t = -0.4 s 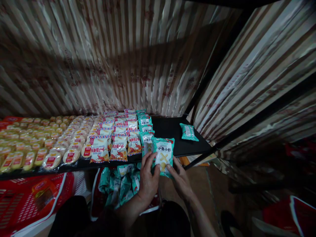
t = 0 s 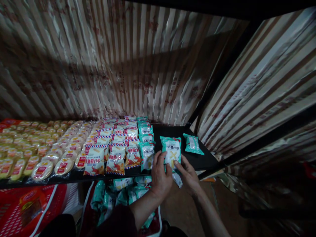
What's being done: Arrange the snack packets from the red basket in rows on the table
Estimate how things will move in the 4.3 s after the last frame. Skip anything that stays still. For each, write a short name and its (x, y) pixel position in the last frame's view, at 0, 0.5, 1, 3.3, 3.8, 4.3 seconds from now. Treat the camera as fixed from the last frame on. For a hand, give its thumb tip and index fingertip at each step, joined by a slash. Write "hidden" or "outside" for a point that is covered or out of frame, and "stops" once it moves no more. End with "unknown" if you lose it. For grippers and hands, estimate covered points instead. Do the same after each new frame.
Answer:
teal snack packet: (172, 151) (170, 135) (165, 128) (155, 123) stops
left hand: (166, 165)/(166, 153) (172, 146)/(167, 138) (168, 134)/(165, 132) unknown
right hand: (175, 160)/(175, 151) (171, 143)/(173, 137) (167, 134)/(168, 130) (157, 130)/(159, 124) (163, 130)/(164, 126) (162, 144)/(161, 140)

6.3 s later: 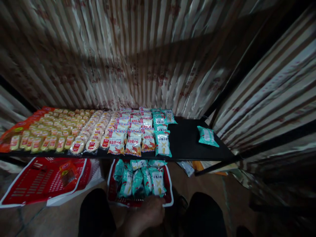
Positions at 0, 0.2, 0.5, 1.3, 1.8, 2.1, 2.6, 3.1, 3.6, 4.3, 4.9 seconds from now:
left hand: (162, 209)/(167, 209) (158, 180)/(163, 169) (151, 169)/(151, 159) (146, 159)/(148, 150) (148, 161)/(150, 151) (148, 162)/(152, 152) (147, 160)/(151, 151) (155, 163)/(157, 152) stops

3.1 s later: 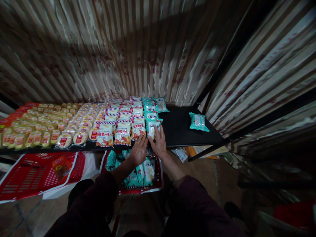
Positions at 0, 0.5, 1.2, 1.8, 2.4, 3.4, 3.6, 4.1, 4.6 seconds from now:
left hand: (145, 149)/(147, 139) (146, 151)/(150, 140) (145, 151)/(149, 140) (144, 151)/(149, 140) (141, 148)/(144, 139) (142, 146)/(144, 136) (143, 146)/(144, 135) (143, 146)/(145, 135) (143, 143)/(145, 133)
right hand: (150, 137)/(155, 126) (152, 135)/(156, 124) (149, 136)/(157, 124) (149, 136)/(156, 125) (149, 135)/(156, 125) (142, 114)/(136, 106) (137, 112)/(134, 106) (138, 114)/(133, 109) (136, 105)/(135, 101)

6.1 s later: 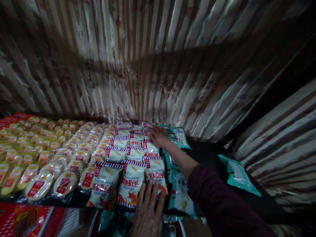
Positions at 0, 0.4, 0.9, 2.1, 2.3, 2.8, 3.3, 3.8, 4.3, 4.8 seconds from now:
teal snack packet: (182, 192) (182, 192) (182, 192) (182, 192) (184, 185) (184, 184) (188, 185) (188, 184) (186, 184) (183, 187)
left hand: (162, 207)/(165, 192) (163, 204)/(167, 192) (165, 208)/(167, 193) (191, 236)/(194, 209) (191, 225)/(192, 200) (186, 224)/(192, 200) (189, 209)/(178, 181) (187, 200)/(176, 174) (182, 196)/(172, 171) (165, 195)/(164, 176)
right hand: (150, 134)/(148, 128) (146, 130)/(145, 127) (145, 129)/(144, 126) (195, 182)/(191, 169) (190, 175)/(188, 164) (184, 176)/(179, 166) (187, 176)/(186, 171) (189, 176)/(187, 171) (187, 174)/(186, 167) (185, 176)/(184, 168)

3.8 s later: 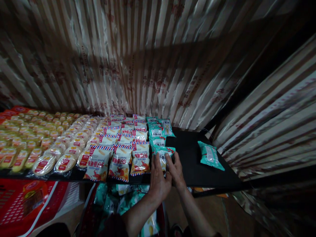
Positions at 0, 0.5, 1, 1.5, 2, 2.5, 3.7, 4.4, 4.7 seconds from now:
left hand: (164, 172)/(157, 154) (161, 170)/(154, 152) (148, 169)/(148, 156) (151, 178)/(155, 162) (159, 180)/(158, 164) (159, 181)/(157, 165) (143, 189)/(146, 172) (153, 195)/(156, 181) (155, 194)/(157, 178)
right hand: (167, 154)/(168, 152) (165, 152)/(167, 149) (164, 155)/(167, 150) (166, 154)/(167, 150) (164, 162)/(173, 154) (162, 167)/(172, 156) (158, 172)/(169, 160) stops

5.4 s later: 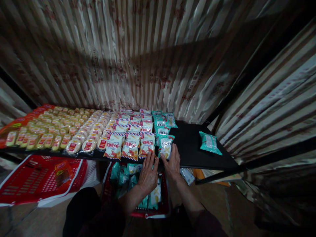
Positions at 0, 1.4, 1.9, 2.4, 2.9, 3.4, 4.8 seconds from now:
teal snack packet: (155, 194) (155, 194) (155, 194) (155, 194) (155, 194) (152, 190) (149, 189)
left hand: (154, 171)/(158, 158) (120, 151)/(116, 142) (120, 151)/(115, 142) (121, 152)/(115, 142) (125, 175)/(130, 170) (130, 206)/(134, 193) (150, 187)/(148, 183)
right hand: (162, 154)/(173, 144) (159, 153)/(168, 143) (160, 155)/(170, 145) (159, 157)/(169, 147) (152, 188)/(154, 174) (156, 193)/(156, 178) (153, 193)/(152, 183)

